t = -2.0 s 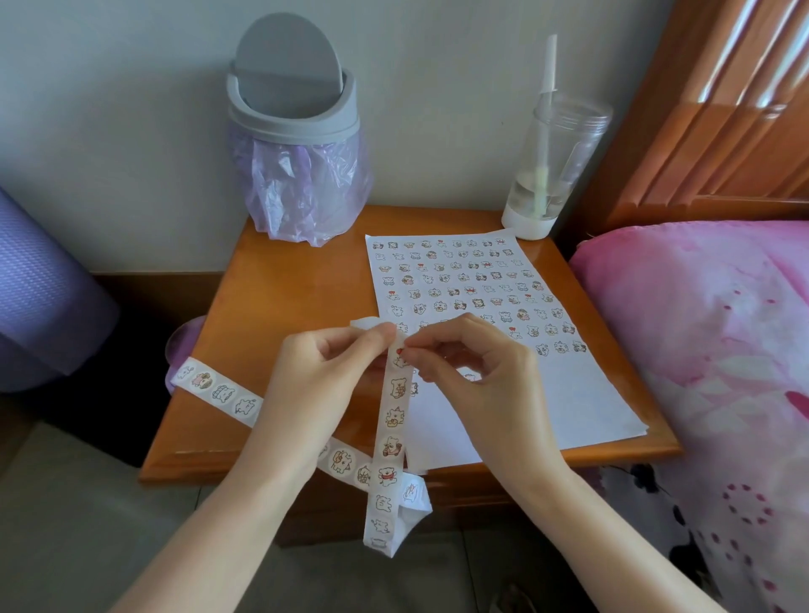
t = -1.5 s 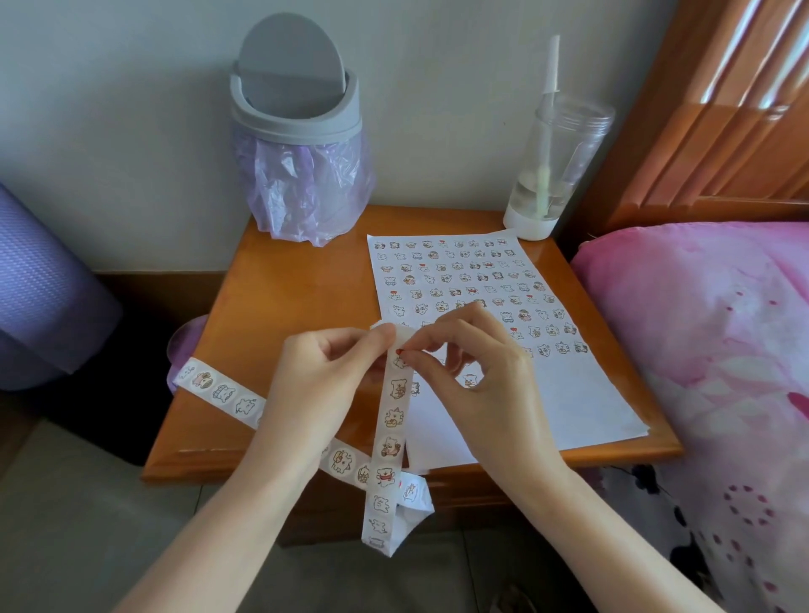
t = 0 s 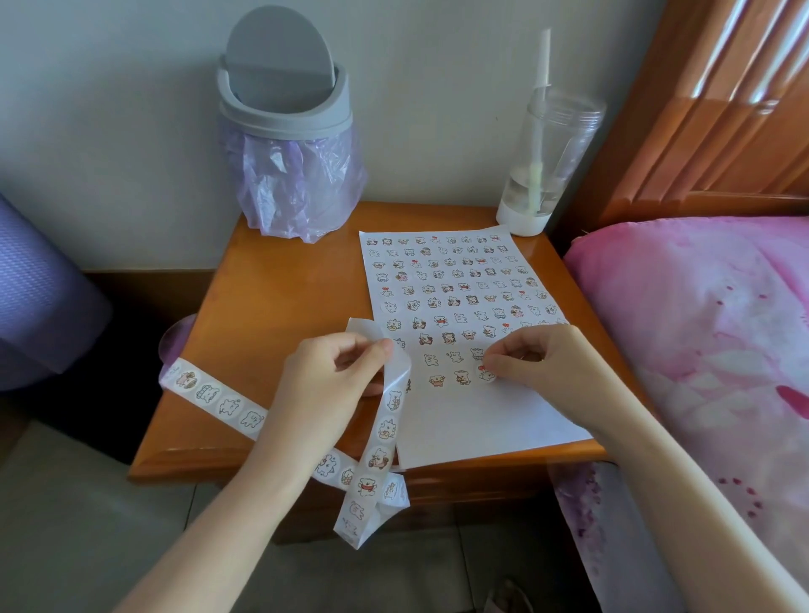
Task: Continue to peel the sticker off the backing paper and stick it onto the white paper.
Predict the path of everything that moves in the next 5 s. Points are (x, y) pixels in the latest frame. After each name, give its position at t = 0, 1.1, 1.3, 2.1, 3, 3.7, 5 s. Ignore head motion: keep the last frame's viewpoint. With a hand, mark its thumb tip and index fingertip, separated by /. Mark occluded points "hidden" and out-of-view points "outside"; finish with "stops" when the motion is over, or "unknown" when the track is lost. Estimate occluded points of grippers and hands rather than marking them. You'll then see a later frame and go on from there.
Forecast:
long sticker backing strip: (358, 506) (357, 505) (358, 504) (334, 484) (385, 481) (387, 480) (380, 487)
cartoon sticker with red heart: (485, 373) (483, 372) (455, 372) stops
small cartoon sticker: (393, 402) (392, 402) (392, 402) (363, 356) (404, 353) (405, 356) (484, 367)
small cartoon sticker: (387, 430) (385, 430) (386, 430) (358, 389) (404, 385) (412, 386) (395, 401)
small cartoon sticker: (378, 459) (377, 459) (378, 459) (350, 421) (402, 414) (411, 419) (396, 434)
cartoon sticker with red accents: (367, 485) (366, 486) (367, 485) (343, 448) (395, 441) (404, 445) (390, 462)
small outline cartoon sticker: (356, 511) (355, 511) (355, 511) (335, 473) (389, 466) (394, 470) (380, 487)
left hand: (390, 336)/(398, 350) (387, 335)/(398, 350) (389, 337)/(397, 352) (357, 295)/(376, 312) (397, 318)/(410, 342) (402, 329)/(414, 341) (383, 346)/(393, 360)
right hand: (479, 358)/(479, 360) (476, 359)/(491, 353) (480, 357)/(490, 352) (430, 327)/(425, 329) (416, 352)/(409, 331) (414, 351)/(409, 339) (484, 356)/(482, 358)

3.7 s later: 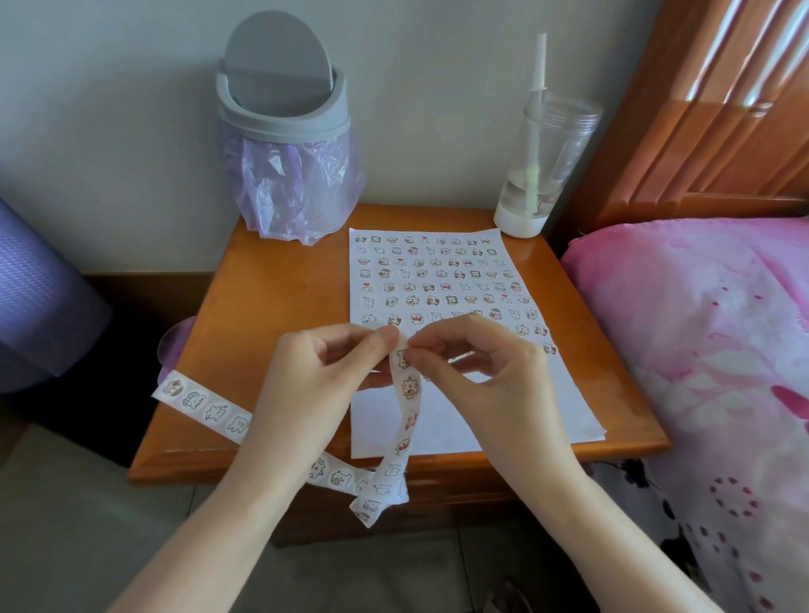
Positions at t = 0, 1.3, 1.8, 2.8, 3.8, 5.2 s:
small cartoon sticker: (403, 358) (482, 368) (479, 371) stops
small cartoon sticker: (410, 387) (393, 402) (394, 403) (393, 403) (393, 403) (398, 366)
small cartoon sticker: (410, 420) (395, 435) (395, 436) (396, 436) (396, 436) (405, 400)
cartoon sticker with red accents: (402, 446) (388, 463) (388, 464) (390, 464) (390, 464) (400, 431)
small outline cartoon sticker: (392, 470) (378, 488) (378, 489) (378, 489) (380, 489) (391, 455)
left hand: (399, 330)/(411, 342) (382, 347)/(391, 362) (383, 346)/(390, 362) (384, 348)/(391, 363) (384, 348)/(390, 364) (396, 334)/(405, 345)
right hand: (412, 352)/(407, 341) (482, 357)/(480, 359) (476, 361)/(475, 359) (476, 359)/(474, 361) (472, 353)/(490, 342) (409, 364)/(402, 353)

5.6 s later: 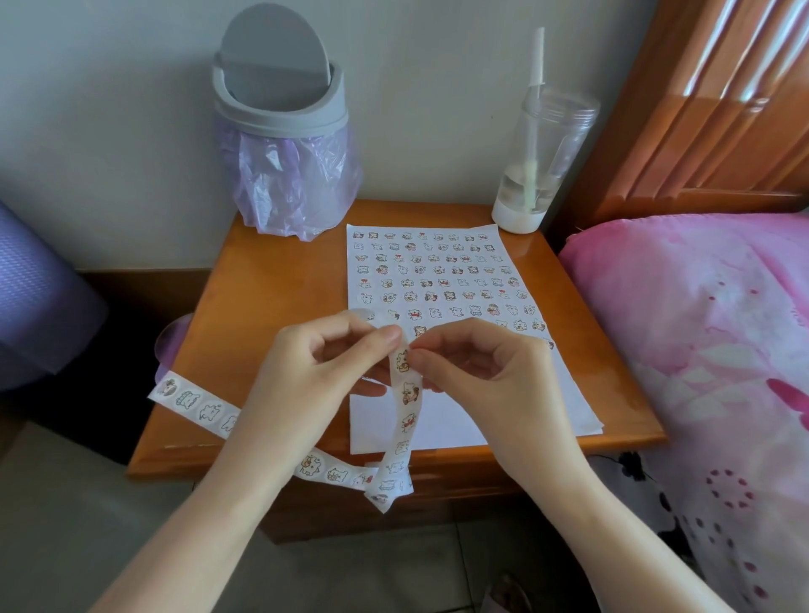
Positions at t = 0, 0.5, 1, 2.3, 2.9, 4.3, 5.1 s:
long sticker backing strip: (393, 468) (379, 479) (380, 483) (380, 484) (381, 484) (388, 472) (390, 473)
small cartoon sticker: (403, 361) (470, 329) (497, 361) (497, 365) (497, 364) hidden hidden
small cartoon sticker: (410, 394) (397, 398) (394, 403) (394, 405) (393, 404) (406, 373) (408, 374)
cartoon sticker with red accents: (408, 422) (395, 429) (395, 435) (395, 436) (395, 435) (410, 403) (410, 404)
small outline cartoon sticker: (402, 447) (389, 456) (388, 463) (389, 464) (390, 464) (403, 434) (404, 433)
left hand: (401, 331)/(408, 345) (383, 343)/(394, 359) (381, 348)/(388, 363) (382, 348)/(387, 363) (381, 349)/(386, 366) (402, 341)/(414, 355) (402, 341)/(416, 350)
right hand: (409, 356)/(408, 345) (480, 322)/(474, 320) (497, 351)/(497, 351) (491, 358)/(497, 355) (491, 353)/(507, 344) (411, 368)/(405, 358) (411, 365)/(413, 358)

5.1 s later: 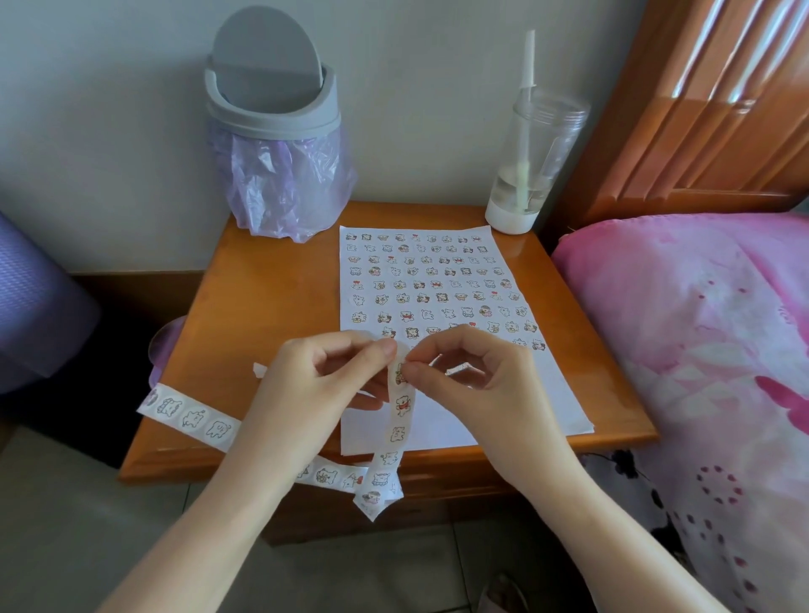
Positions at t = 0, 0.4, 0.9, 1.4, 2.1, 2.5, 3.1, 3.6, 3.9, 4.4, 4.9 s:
long sticker backing strip: (383, 473) (381, 477) (383, 477) (384, 477) (385, 478) (385, 478) (385, 478) (382, 472) (389, 469) (407, 468) (404, 465)
small cartoon sticker: (401, 374) (440, 343) (515, 359) (511, 363) (510, 365) (509, 364) (509, 365) hidden hidden hidden hidden
cartoon sticker with red accents: (403, 404) (399, 405) (398, 410) (398, 412) (400, 413) (400, 413) (399, 413) (393, 401) (395, 389) (410, 379) (415, 382)
small outline cartoon sticker: (397, 434) (396, 436) (397, 442) (398, 442) (400, 444) (400, 444) (399, 443) (392, 433) (400, 422) (414, 411) (414, 410)
left hand: (394, 341)/(408, 350) (386, 347)/(396, 361) (382, 354)/(392, 372) (385, 354)/(392, 371) (385, 354)/(393, 372) (385, 353)/(393, 373) (384, 353)/(391, 373) (377, 343)/(391, 360) (376, 331)/(387, 358) (400, 351)/(413, 364) (396, 353)/(408, 371)
right hand: (403, 365)/(406, 358) (439, 340)/(441, 337) (512, 348)/(511, 351) (506, 354)/(507, 352) (503, 354)/(506, 352) (498, 356)/(510, 348) (502, 359)/(514, 346) (437, 353)/(428, 348) (399, 394)/(401, 382) (411, 381)/(406, 365) (419, 371)/(421, 373)

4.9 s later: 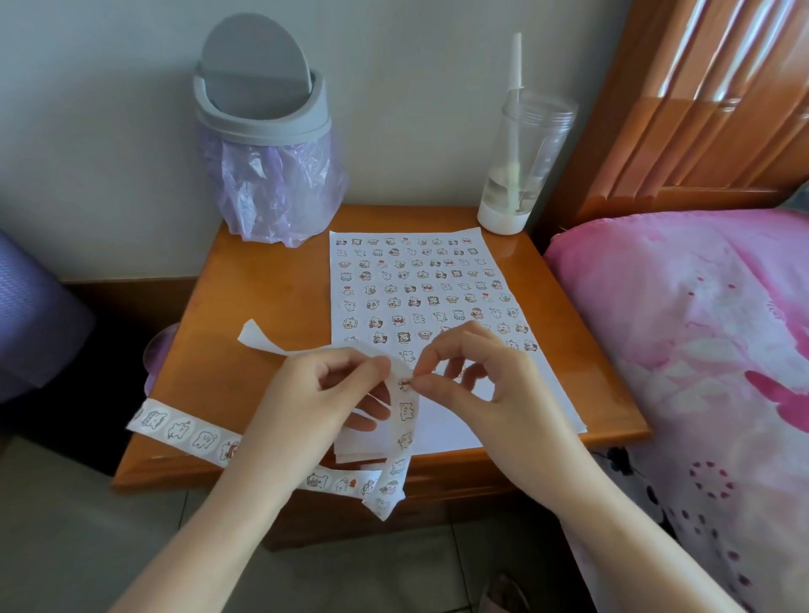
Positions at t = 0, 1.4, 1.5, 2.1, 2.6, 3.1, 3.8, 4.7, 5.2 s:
cartoon sticker with red accents: (407, 384) (524, 364) stops
small outline cartoon sticker: (407, 412) (404, 416) (405, 416) (405, 417) (405, 417) (396, 407) (406, 389) (413, 392) (547, 351)
right hand: (411, 373)/(413, 376) (517, 352)/(520, 352) (517, 351)/(520, 352) (514, 356)/(519, 353) (520, 353)/(529, 346) (417, 375)/(413, 365) (409, 390)/(403, 375) (411, 382)/(416, 382) (542, 341)/(542, 347)

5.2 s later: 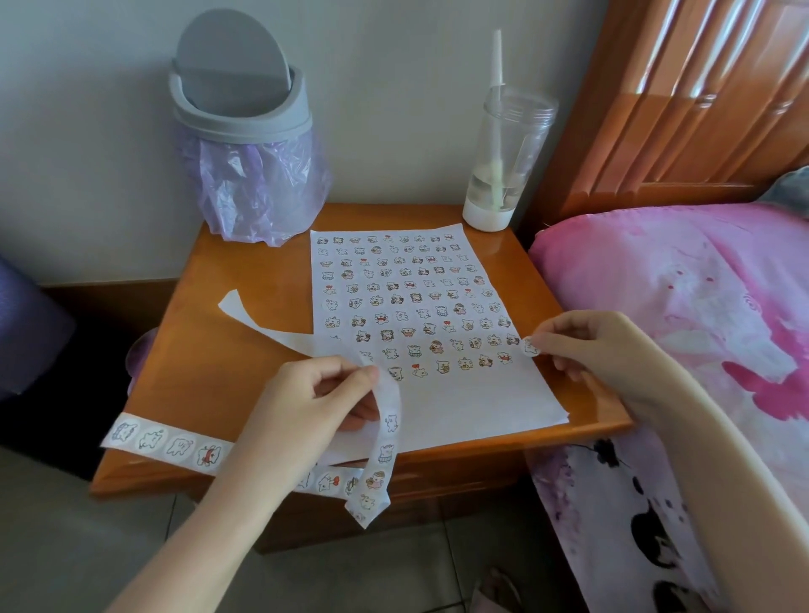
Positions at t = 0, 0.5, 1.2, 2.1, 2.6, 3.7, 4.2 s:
long sticker backing strip: (380, 466) (382, 467) (382, 468) (381, 468) (365, 461) (368, 465) (355, 469)
small outline cartoon sticker: (530, 346) (523, 354) (522, 355) (519, 354) hidden (492, 358) (492, 358)
left hand: (378, 363)/(389, 379) (375, 364)/(384, 385) (375, 363)/(382, 383) (376, 365)/(383, 385) (358, 348)/(373, 359) (351, 354)/(363, 370) (349, 350)/(362, 370)
right hand: (526, 336)/(526, 342) (520, 341)/(522, 347) (516, 342)/(518, 345) (514, 344)/(526, 335) (442, 330)/(435, 329) (367, 388)/(354, 374) (362, 387)/(352, 375)

